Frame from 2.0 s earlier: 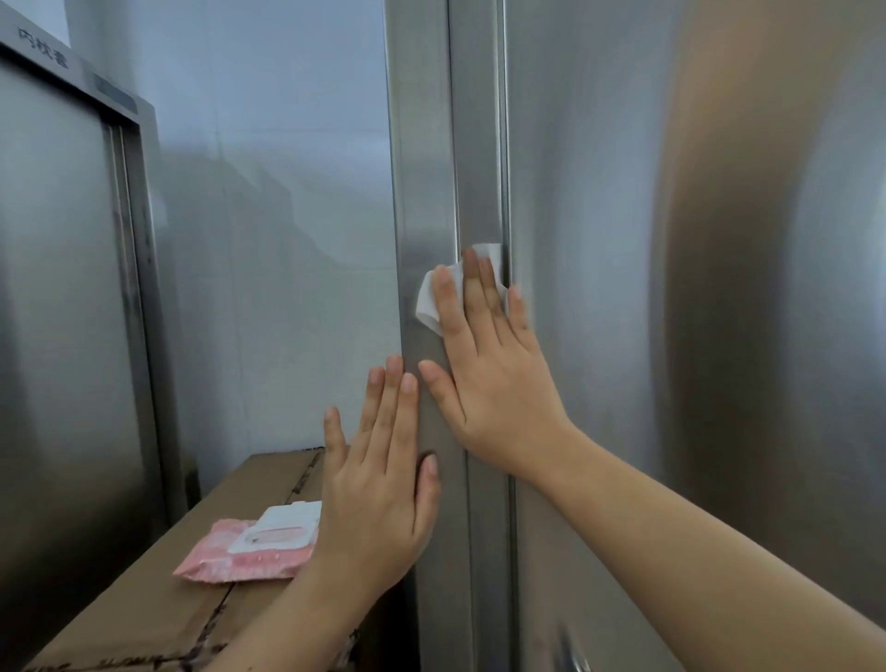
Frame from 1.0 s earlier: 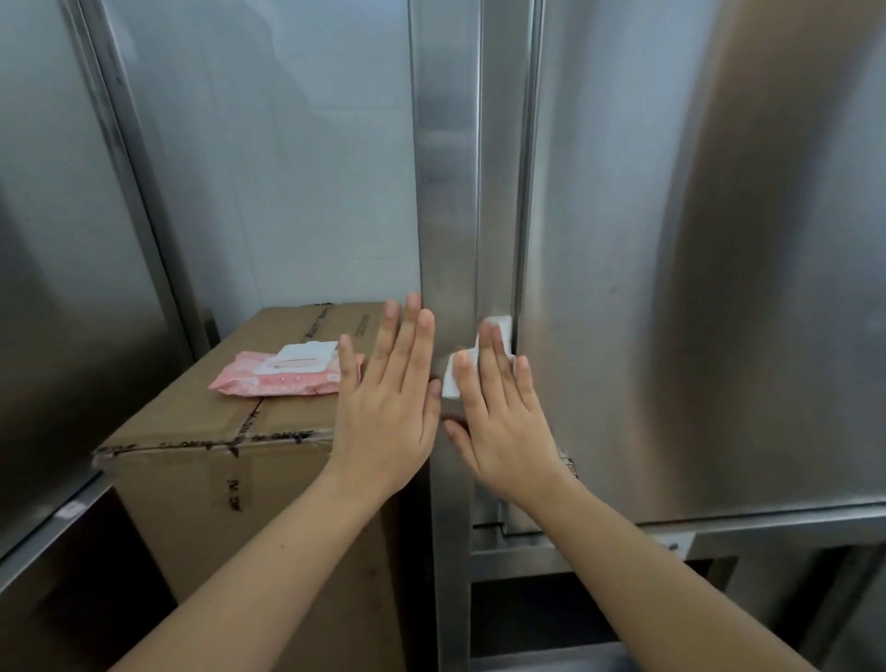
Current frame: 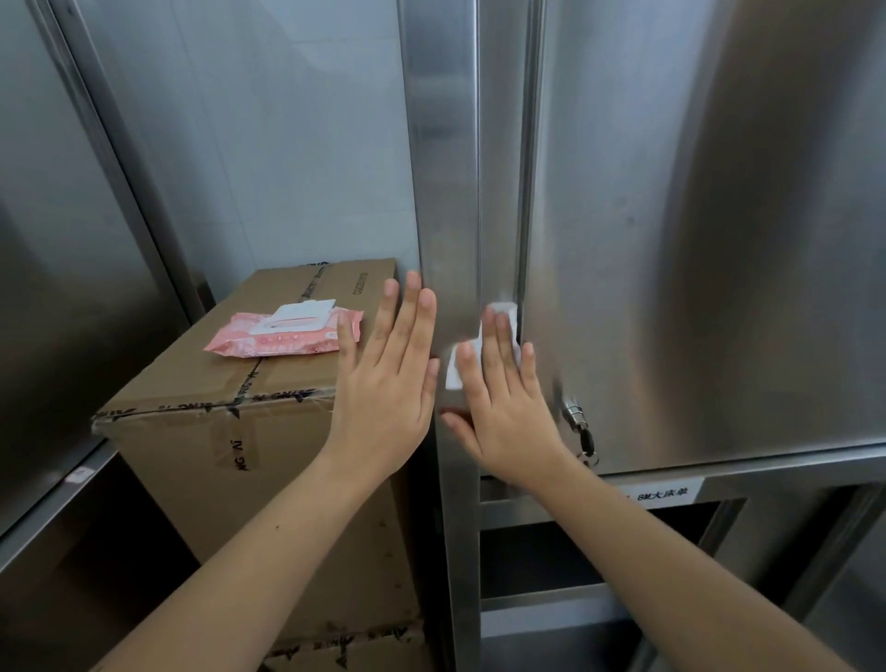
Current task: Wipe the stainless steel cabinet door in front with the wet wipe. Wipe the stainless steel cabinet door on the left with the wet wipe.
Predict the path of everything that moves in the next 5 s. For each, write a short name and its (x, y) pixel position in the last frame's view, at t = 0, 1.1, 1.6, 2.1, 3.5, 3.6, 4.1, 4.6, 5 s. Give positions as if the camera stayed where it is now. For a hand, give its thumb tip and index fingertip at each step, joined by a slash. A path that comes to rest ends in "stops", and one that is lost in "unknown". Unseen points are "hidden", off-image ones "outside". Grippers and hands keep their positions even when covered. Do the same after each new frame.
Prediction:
white wet wipe: (482, 346) (482, 429) (483, 500) (493, 502) (137, 505) (49, 522) outside outside outside
left hand: (427, 348)/(417, 281) (443, 431)/(431, 368) (443, 481)/(427, 418) (442, 530)/(416, 469) (24, 607)/outside outside outside outside outside
right hand: (440, 403)/(471, 333) (446, 479)/(468, 406) (462, 566)/(467, 491) (485, 569)/(481, 503) (145, 544)/(139, 473) (60, 565)/(52, 491) outside outside outside

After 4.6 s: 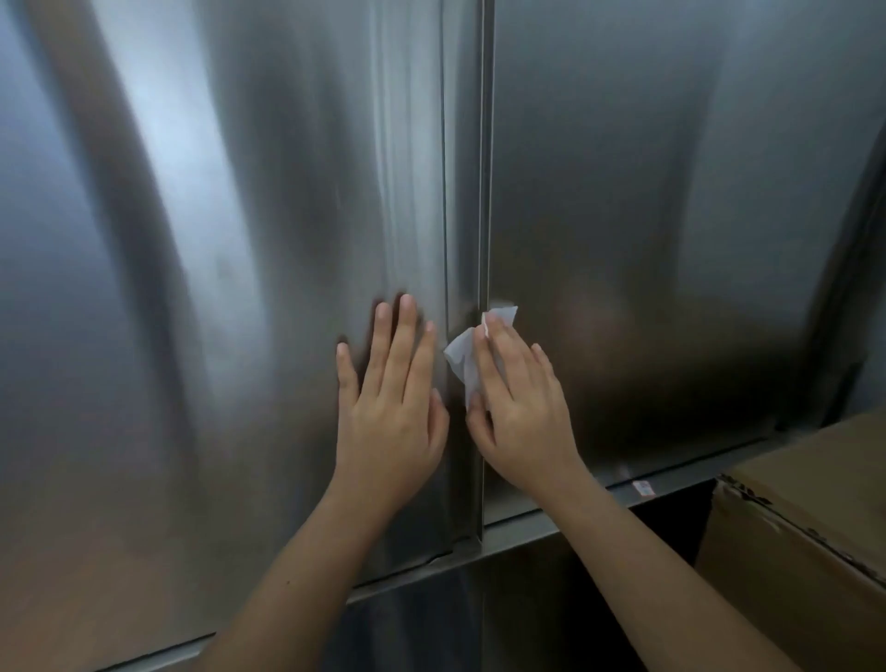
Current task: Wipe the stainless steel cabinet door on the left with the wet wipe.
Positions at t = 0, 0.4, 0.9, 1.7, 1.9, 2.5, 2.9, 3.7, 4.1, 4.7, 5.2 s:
white wet wipe: (479, 346) (477, 330) (485, 339) (481, 380) (480, 434) (486, 505) (483, 511) (485, 269) (489, 68) outside outside
left hand: (424, 383)/(419, 316) (423, 356)/(421, 292) (419, 357)/(421, 296) (429, 383)/(427, 321) (434, 437)/(434, 378) (436, 462)/(437, 403) (436, 460)/(436, 403) (407, 246)/(393, 166) (406, 69)/outside outside outside
right hand: (480, 386)/(486, 328) (461, 382)/(475, 317) (457, 379)/(481, 317) (458, 421)/(478, 365) (459, 475)/(478, 415) (463, 544)/(481, 481) (458, 551)/(479, 487) (450, 320)/(473, 257) (434, 134)/(479, 29) outside outside

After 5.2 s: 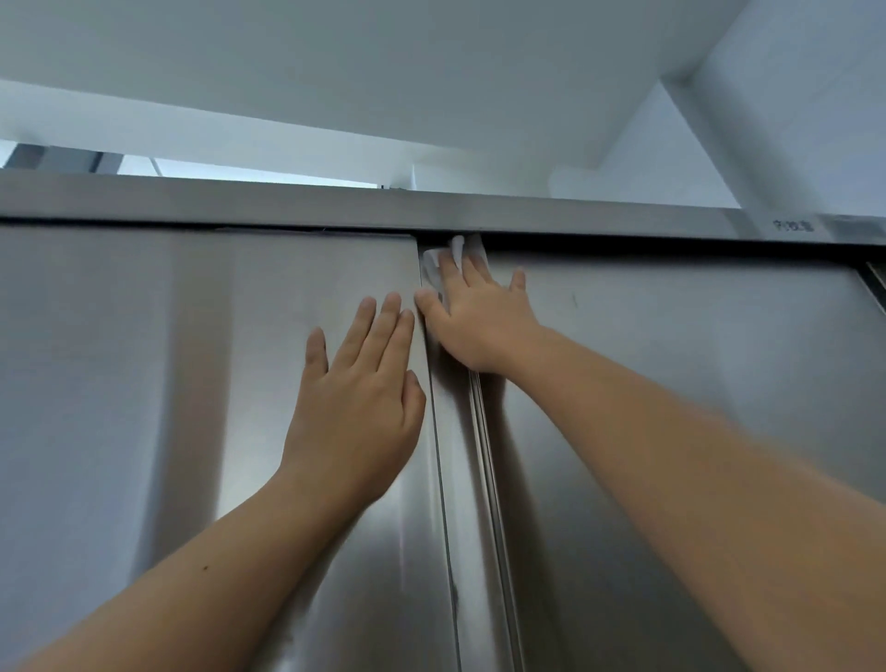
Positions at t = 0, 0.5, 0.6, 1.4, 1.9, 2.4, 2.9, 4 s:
white wet wipe: (455, 262) (456, 258) (460, 278) (455, 262) (464, 334) (481, 431) (501, 552) outside
left hand: (411, 365)/(401, 306) (407, 370)/(398, 316) (407, 370)/(399, 318) (406, 371)/(396, 318) (410, 385)/(396, 329) (405, 551)/(390, 459) outside/(409, 603) outside
right hand: (421, 288)/(440, 245) (419, 286)/(442, 237) (423, 315)/(445, 258) (416, 284)/(443, 240) (427, 368)/(453, 306) (436, 486)/(471, 399) (455, 640)/(484, 529) outside

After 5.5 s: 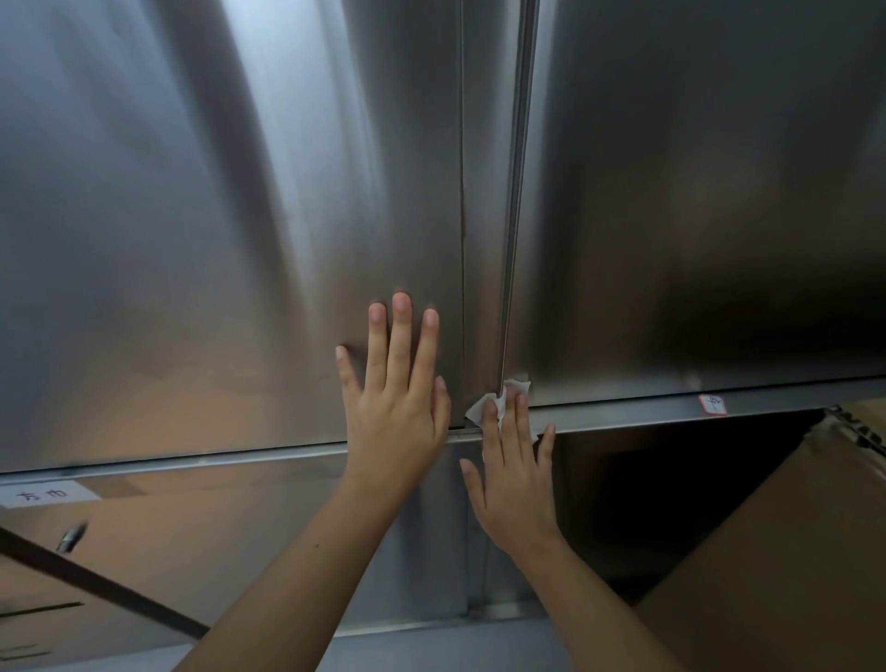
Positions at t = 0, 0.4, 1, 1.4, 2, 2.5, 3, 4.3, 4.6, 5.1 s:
white wet wipe: (498, 403) (478, 400) (465, 386) (466, 397) (471, 349) (455, 214) outside hidden hidden hidden
left hand: (433, 370)/(420, 306) (424, 372)/(421, 308) (429, 372)/(421, 306) (409, 378)/(417, 309) (389, 320)/(382, 241) (361, 180)/(338, 74) outside unknown
right hand: (471, 441)/(502, 393) (442, 453)/(472, 390) (436, 425)/(450, 366) (442, 432)/(462, 372) (434, 394)/(475, 323) (408, 284)/(428, 188) (377, 67)/outside unknown

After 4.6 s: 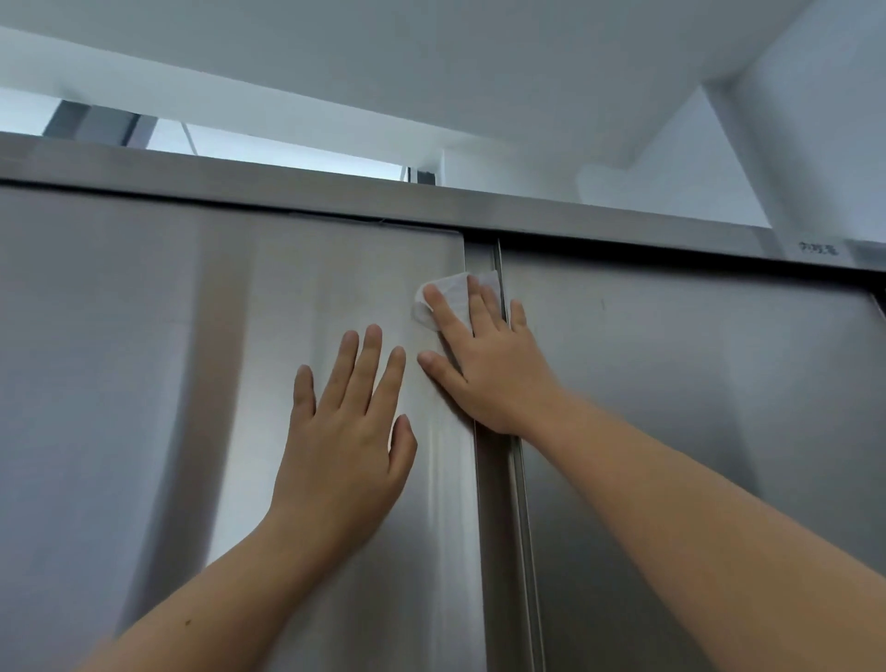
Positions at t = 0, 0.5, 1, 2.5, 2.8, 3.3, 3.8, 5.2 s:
white wet wipe: (458, 301) (462, 305) (461, 319) (472, 466) (476, 556) outside outside outside
left hand: (399, 413)/(390, 356) (396, 415)/(389, 353) (398, 417)/(390, 356) (398, 619)/(391, 521) outside/(395, 601) outside outside outside
right hand: (419, 347)/(427, 278) (425, 354)/(438, 283) (425, 369)/(443, 297) (428, 535)/(447, 437) (432, 638)/(458, 534) outside outside unknown

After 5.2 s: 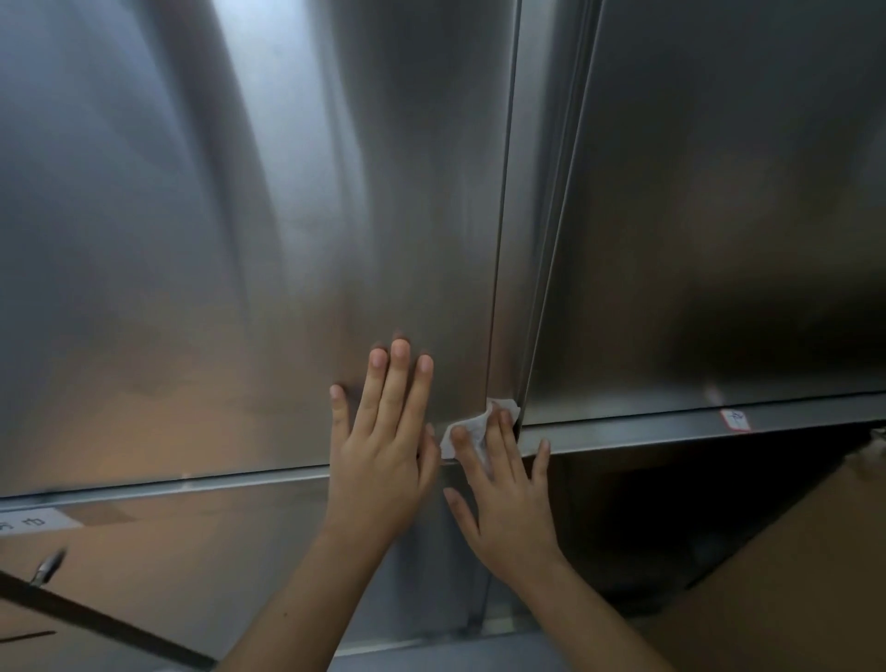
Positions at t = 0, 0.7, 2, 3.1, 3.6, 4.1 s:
white wet wipe: (479, 430) (482, 447) outside outside outside outside
left hand: (423, 421)/(416, 347) (426, 496)/(389, 432) outside outside outside outside
right hand: (449, 469)/(466, 404) (487, 495)/(482, 445) outside outside outside outside

